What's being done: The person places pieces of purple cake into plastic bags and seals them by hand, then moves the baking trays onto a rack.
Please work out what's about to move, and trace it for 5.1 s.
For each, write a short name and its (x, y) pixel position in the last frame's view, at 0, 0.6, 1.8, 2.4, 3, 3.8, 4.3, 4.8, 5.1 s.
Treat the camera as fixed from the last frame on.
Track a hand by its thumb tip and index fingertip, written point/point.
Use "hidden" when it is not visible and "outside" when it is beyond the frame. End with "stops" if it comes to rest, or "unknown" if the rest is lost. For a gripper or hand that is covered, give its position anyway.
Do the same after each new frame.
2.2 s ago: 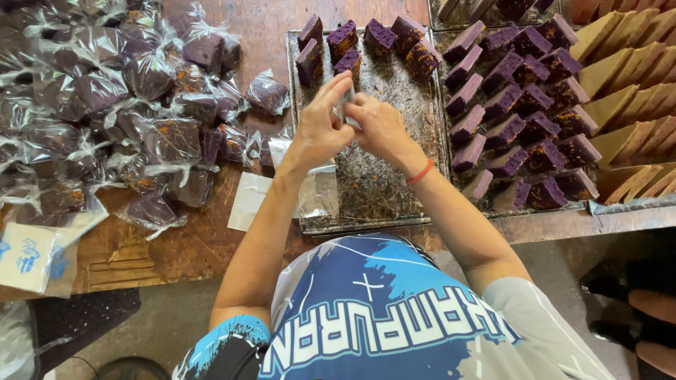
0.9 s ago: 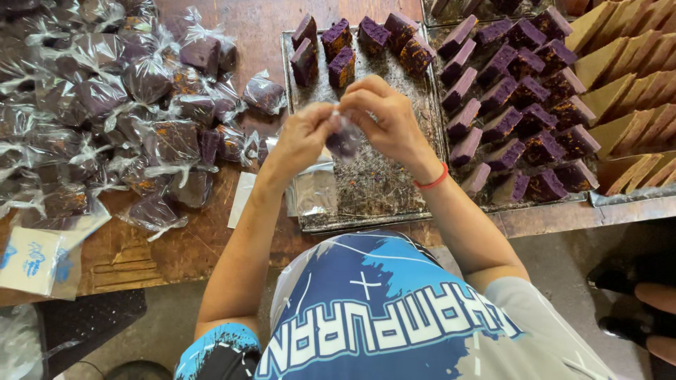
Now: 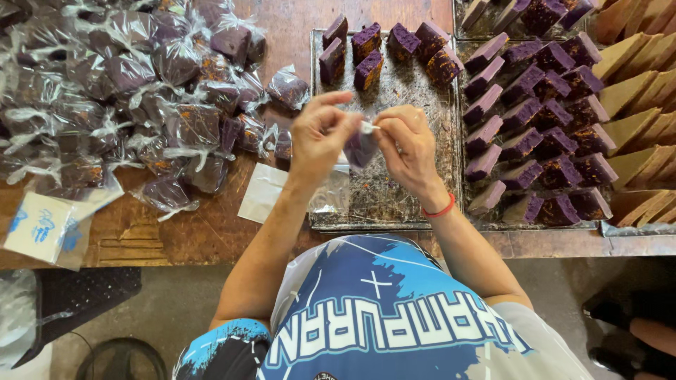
purple cake piece: (360, 148) (293, 155) stops
purple cake piece: (369, 70) (369, 70) (369, 70) (369, 70) (372, 73) (354, 135) (354, 148) (360, 129) (366, 138)
clear plastic bag: (361, 142) (292, 152) stops
clear plastic bag: hidden (322, 155) (350, 179) (361, 179) (342, 163) (357, 155) (355, 156) (359, 138) (363, 137)
left hand: (357, 120)/(357, 123) (317, 145)/(286, 128) (348, 149)/(347, 148) (348, 156)/(349, 156) (313, 146)/(313, 141) (345, 154)/(342, 116) (339, 151)/(340, 117) (349, 159)/(349, 155) (347, 148)/(345, 147)
right hand: (373, 130)/(376, 127) (373, 153)/(369, 148) (356, 159)/(356, 163) (376, 146)/(381, 152) (366, 105)/(368, 85) (361, 154)/(361, 132) (361, 153)/(363, 146) (395, 157)/(389, 153) (376, 167)/(376, 164)

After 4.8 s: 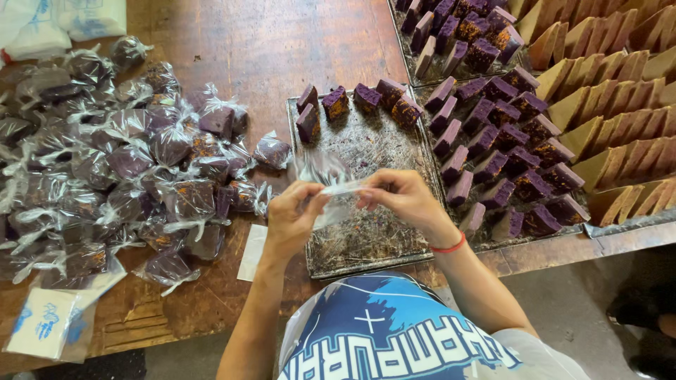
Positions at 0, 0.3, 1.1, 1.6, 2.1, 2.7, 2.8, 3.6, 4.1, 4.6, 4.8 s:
purple cake piece: (330, 174) (337, 181) (329, 212) (332, 217) (148, 184) (142, 227) stops
purple cake piece: (407, 111) (407, 111) (407, 111) (407, 111) (407, 111) (407, 111) (407, 111) (407, 111) (398, 122) (338, 201) (339, 209)
clear plastic bag: (332, 182) (335, 180) (330, 207) (335, 215) (148, 183) (141, 225) stops
clear plastic bag: hidden hidden hidden hidden (260, 176) (340, 218) (342, 222) (341, 220) (320, 213) (339, 209) (342, 203)
left hand: (326, 202)/(326, 198) (324, 192)/(322, 191) (336, 202)/(334, 202) (332, 207)/(331, 206) (246, 178)/(239, 169) (322, 204)/(322, 202) (324, 203)/(325, 203) (310, 210)/(309, 199) (311, 225)/(312, 208) (333, 220)/(324, 186) (334, 222)/(328, 189)
right hand: (367, 193)/(361, 191) (352, 205)/(352, 202) (342, 212)/(342, 203) (350, 210)/(351, 205) (343, 203)/(340, 189) (356, 198)/(362, 187) (354, 198)/(365, 180) (349, 194)/(350, 196) (395, 123)/(407, 100) (353, 209)/(353, 184) (350, 224)/(344, 205)

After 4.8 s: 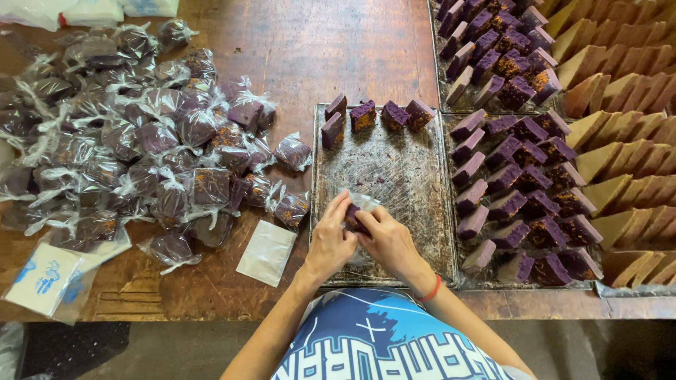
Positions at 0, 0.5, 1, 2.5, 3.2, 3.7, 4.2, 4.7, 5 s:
purple cake piece: (356, 218) (344, 232) (379, 211) (351, 242) (189, 166) stops
clear plastic bag: (359, 213) (347, 237) (383, 204) (352, 241) (189, 166) stops
clear plastic bag: hidden hidden hidden hidden (349, 224) (364, 247) (358, 232) (357, 241) (354, 235)
left hand: (348, 230)/(347, 198) (340, 233)/(346, 208) (359, 222)/(359, 225) (349, 220)/(348, 224) (341, 210)/(337, 201) (362, 227)/(371, 210) (347, 215)/(348, 212) (358, 224)/(357, 222) (332, 212)/(336, 212)
right hand: (362, 236)/(360, 216) (368, 233)/(369, 226) (404, 221)/(397, 223) (366, 234)/(365, 228) (362, 228)/(365, 201) (368, 228)/(360, 223) (379, 218)/(386, 215) (371, 226)/(388, 209) (376, 200)/(376, 200)

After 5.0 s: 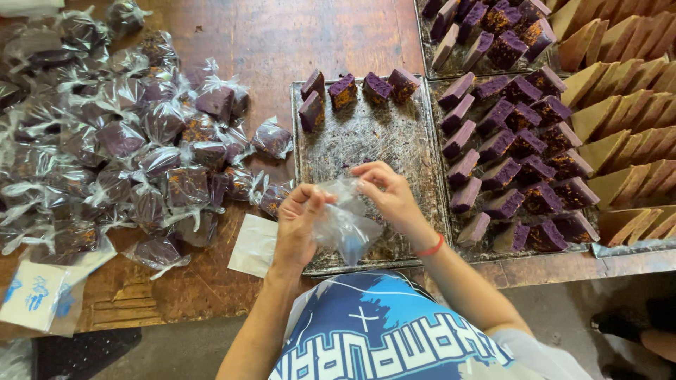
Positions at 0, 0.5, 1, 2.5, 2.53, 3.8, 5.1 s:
purple cake piece: (402, 85) (408, 95) (368, 174) (351, 213) (352, 216) (360, 236) (173, 135)
clear plastic bag: (344, 220) (329, 221) (366, 211) (348, 205) (349, 208) (360, 228) (173, 135)
left hand: (318, 199)/(323, 198) (315, 215)/(314, 197) (355, 192)/(348, 157) (339, 215)/(333, 193) (341, 217)/(334, 197) (347, 216)/(342, 212) (289, 161)/(272, 140)
right hand: (364, 181)/(365, 182) (403, 99)/(411, 77) (371, 187)/(384, 154) (366, 211)/(364, 207) (367, 211)/(366, 209) (355, 202)/(351, 205) (340, 170)/(337, 156)

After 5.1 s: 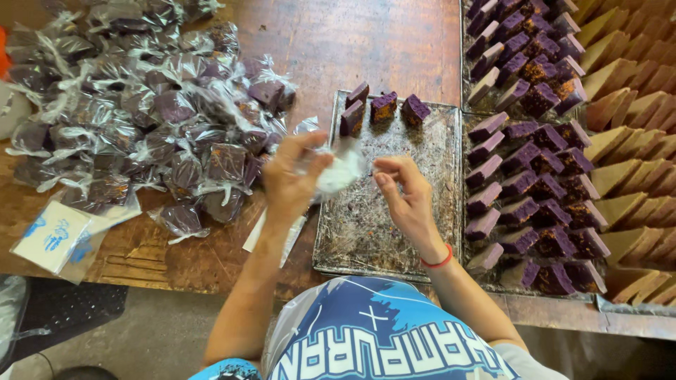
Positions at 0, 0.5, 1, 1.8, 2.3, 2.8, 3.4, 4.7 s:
purple cake piece: (352, 117) (352, 117) (352, 117) (352, 117) (356, 126) (355, 146) (332, 166) (374, 201)
clear plastic bag: (340, 171) (387, 156) (385, 155) (352, 132) (331, 160) (347, 155) (343, 171) (373, 196)
left hand: (332, 154)/(321, 132) (369, 158)/(370, 148) (380, 186)/(377, 181) (345, 167)/(341, 133) (311, 161)/(305, 129) (341, 157)/(336, 118) (347, 159)/(340, 124) (369, 182)/(365, 179)
right hand: (377, 173)/(376, 160) (409, 161)/(406, 159) (388, 172)/(388, 180) (353, 149)/(363, 130) (363, 120)/(359, 114) (360, 158)/(367, 134) (363, 177)/(367, 171) (376, 170)/(368, 172)

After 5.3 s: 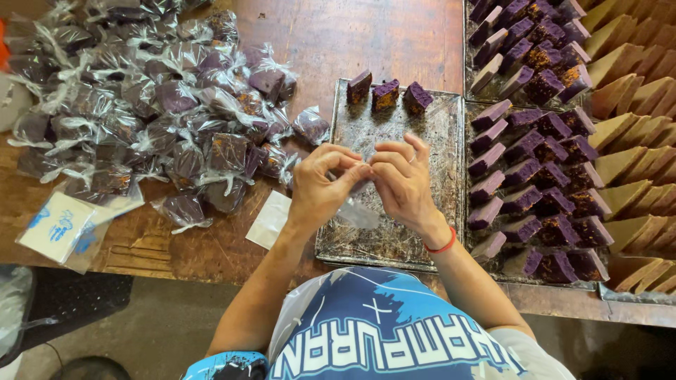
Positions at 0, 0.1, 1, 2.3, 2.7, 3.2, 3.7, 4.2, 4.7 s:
purple cake piece: (354, 182) (348, 182) (196, 75) stops
purple cake piece: (416, 99) (416, 99) (416, 99) (421, 103) (395, 143) (391, 181) (379, 179) (388, 211) (398, 127)
clear plastic bag: (356, 182) (352, 180) (196, 75) stops
clear plastic bag: hidden hidden (374, 171) (387, 170) (376, 178) (396, 169) (389, 212) (387, 190) (388, 124)
left hand: (362, 168)/(357, 167) (344, 156)/(343, 157) (370, 145)/(359, 116) (351, 152)/(356, 148) (356, 175)/(361, 158) (381, 180)/(391, 152) (371, 182)/(382, 158) (374, 164)/(373, 151) (380, 144)/(373, 141)
right hand: (371, 173)/(370, 168) (371, 169)/(372, 165) (397, 148)/(397, 149) (411, 109)/(442, 83) (402, 149)/(404, 126) (386, 193)/(388, 175) (375, 180)/(372, 170) (400, 173)/(396, 178) (404, 163)/(402, 161)

